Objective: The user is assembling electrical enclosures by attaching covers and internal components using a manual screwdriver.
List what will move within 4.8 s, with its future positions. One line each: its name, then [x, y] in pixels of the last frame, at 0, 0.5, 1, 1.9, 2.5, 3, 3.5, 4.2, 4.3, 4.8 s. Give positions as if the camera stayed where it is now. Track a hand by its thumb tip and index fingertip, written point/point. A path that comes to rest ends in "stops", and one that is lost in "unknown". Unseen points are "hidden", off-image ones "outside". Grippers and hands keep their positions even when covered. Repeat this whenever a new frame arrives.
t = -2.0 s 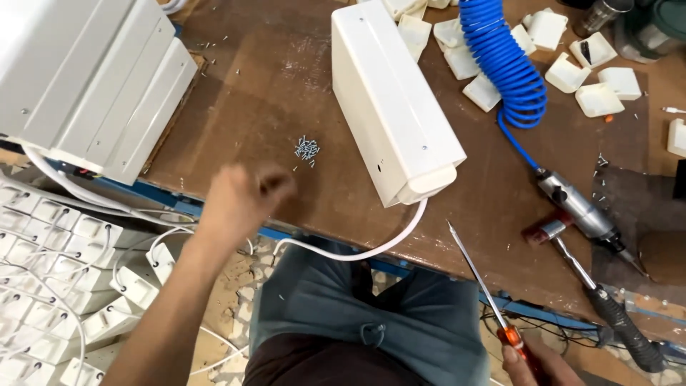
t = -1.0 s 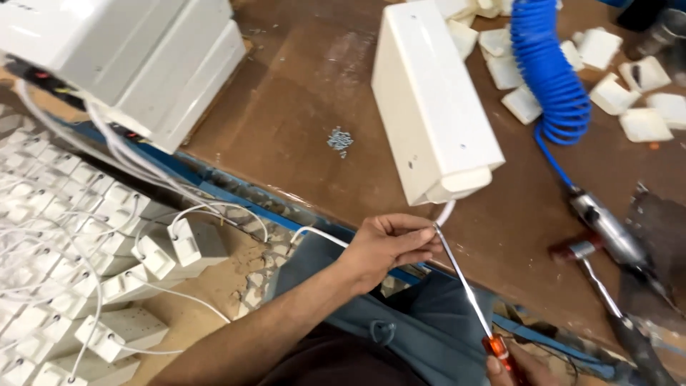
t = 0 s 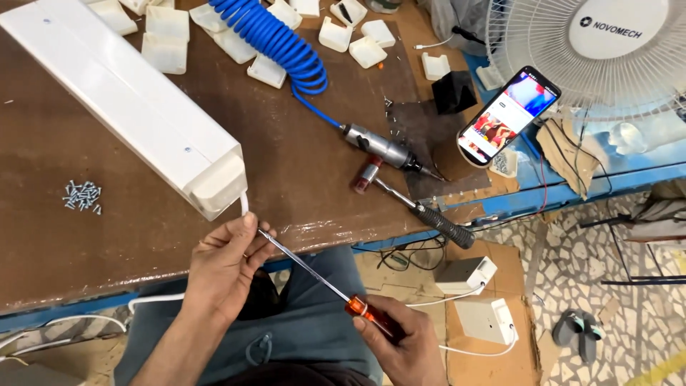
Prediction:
white enclosure with cable: [126, 102] [126, 102] [126, 102] [126, 102] [126, 102] [126, 102] [131, 121] [129, 117] [131, 119] [137, 124]
red-handled screwdriver: [336, 292] [348, 286] [331, 243] [334, 247] [323, 245] [331, 249] [331, 249] [327, 252] [328, 251] [348, 251]
small silver screw: [246, 210] [245, 194] [243, 176] [255, 187] [248, 186] [254, 185] [261, 188] hidden hidden hidden
left hand: [247, 220]/[256, 224] [260, 219]/[266, 223] [249, 195]/[264, 187] [252, 199]/[269, 192] [267, 202]/[281, 201] [256, 201]/[272, 195] [224, 190]/[235, 179] [226, 191]/[231, 181] stops
right hand: [357, 323]/[363, 302] [363, 312]/[373, 287] [352, 274]/[361, 252] [352, 273]/[360, 252] [343, 280]/[358, 260] [354, 279]/[351, 277] [349, 271]/[356, 255] [352, 260]/[339, 269] [355, 262]/[343, 264] [359, 277]/[368, 266]

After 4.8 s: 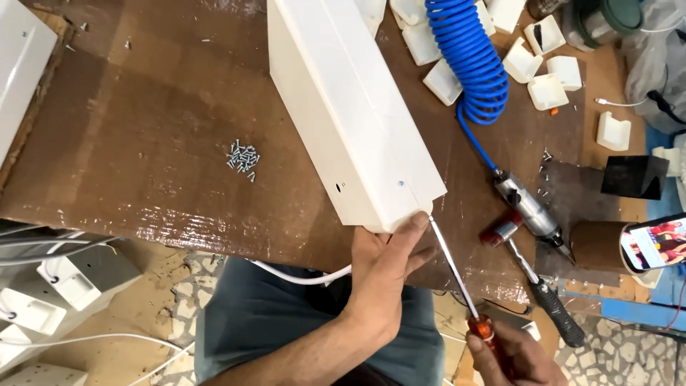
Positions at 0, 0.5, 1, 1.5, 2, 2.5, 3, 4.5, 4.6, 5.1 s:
white enclosure with cable: [352, 116] [411, 124] [359, 112] [361, 113] stops
red-handled screwdriver: [468, 302] [465, 308] [501, 300] [503, 298] [512, 296] [501, 299] [505, 297] [502, 298] [494, 300] [488, 298]
left hand: [418, 220]/[403, 203] [408, 173]/[402, 144] outside outside outside outside outside outside outside outside
right hand: [475, 338]/[487, 329] [494, 351]/[495, 342] [527, 330]/[515, 335] [526, 337]/[524, 338] [535, 331]/[526, 327] [523, 327]/[518, 336] [529, 335]/[525, 330] [517, 337]/[515, 324] [521, 329]/[509, 328] [525, 329]/[510, 334]

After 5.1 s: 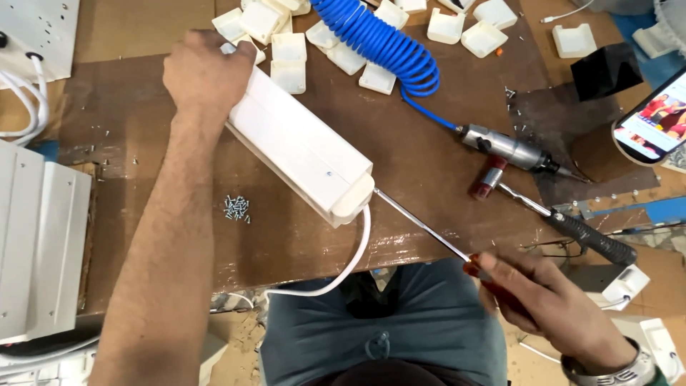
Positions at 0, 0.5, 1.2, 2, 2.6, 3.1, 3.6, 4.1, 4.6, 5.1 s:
right hand: [492, 265]/[487, 276] [482, 273]/[483, 267] [487, 265]/[481, 275] [484, 270]/[485, 279] [487, 268]/[483, 266] [485, 267]/[484, 272] [480, 269]/[480, 273] [479, 274]/[479, 274] [485, 272]/[487, 277] [473, 272]/[477, 264]

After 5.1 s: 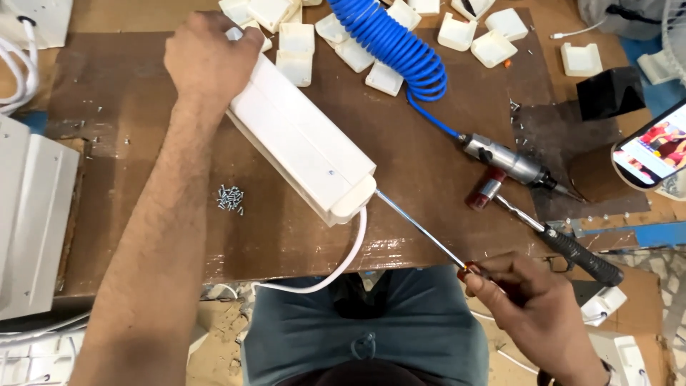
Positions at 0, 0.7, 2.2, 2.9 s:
white enclosure with cable: [300, 133] [299, 129] [291, 138] [309, 146]
red-handled screwdriver: [451, 255] [426, 285] [411, 292] [426, 289]
left hand: [253, 32]/[229, 23] [255, 27]/[225, 21] [247, 50]/[241, 44] [246, 55]/[238, 59]
right hand: [473, 280]/[477, 272] [451, 311]/[457, 303] [431, 315]/[442, 310] [442, 313]/[444, 311]

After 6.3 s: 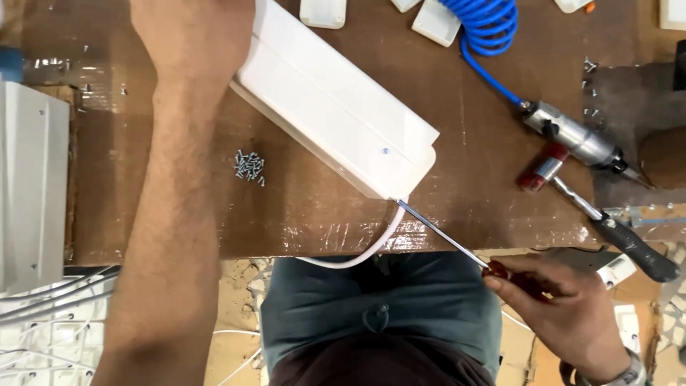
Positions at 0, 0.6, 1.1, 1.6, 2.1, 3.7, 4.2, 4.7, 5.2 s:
white enclosure with cable: [330, 99] [334, 97] [331, 97] [325, 91] [323, 104] outside outside outside outside
red-handled screwdriver: [474, 258] [477, 257] [497, 172] [490, 186] stops
right hand: [490, 283]/[501, 265] [493, 277]/[495, 268] [506, 197]/[522, 173] [417, 173]/[413, 155] [422, 181]/[419, 165] outside/[248, 377] outside/[171, 372] [265, 219]/[262, 230] [312, 160]/[305, 194]

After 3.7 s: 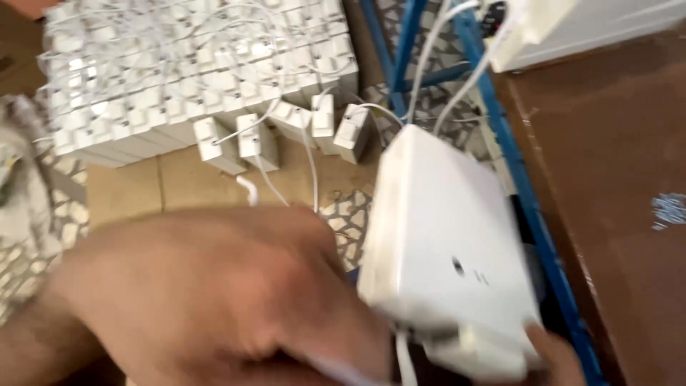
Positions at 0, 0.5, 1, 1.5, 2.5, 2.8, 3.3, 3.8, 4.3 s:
white enclosure with cable: [448, 252] [261, 200] [160, 210] [152, 166] [147, 154] [175, 162] hidden hidden hidden
left hand: [333, 341]/[350, 330] [216, 191]/[218, 201] [97, 176]/[104, 178] [51, 147]/[59, 142] [91, 127]/[99, 125] [263, 150]/[270, 152] [390, 215]/[390, 219] [507, 301]/[505, 298] [501, 295]/[499, 291]
right hand: [491, 325]/[462, 300] [466, 229]/[442, 226] [544, 259]/[513, 251] [604, 289]/[560, 285] [574, 303]/[559, 301] [536, 321]/[518, 310] outside outside outside

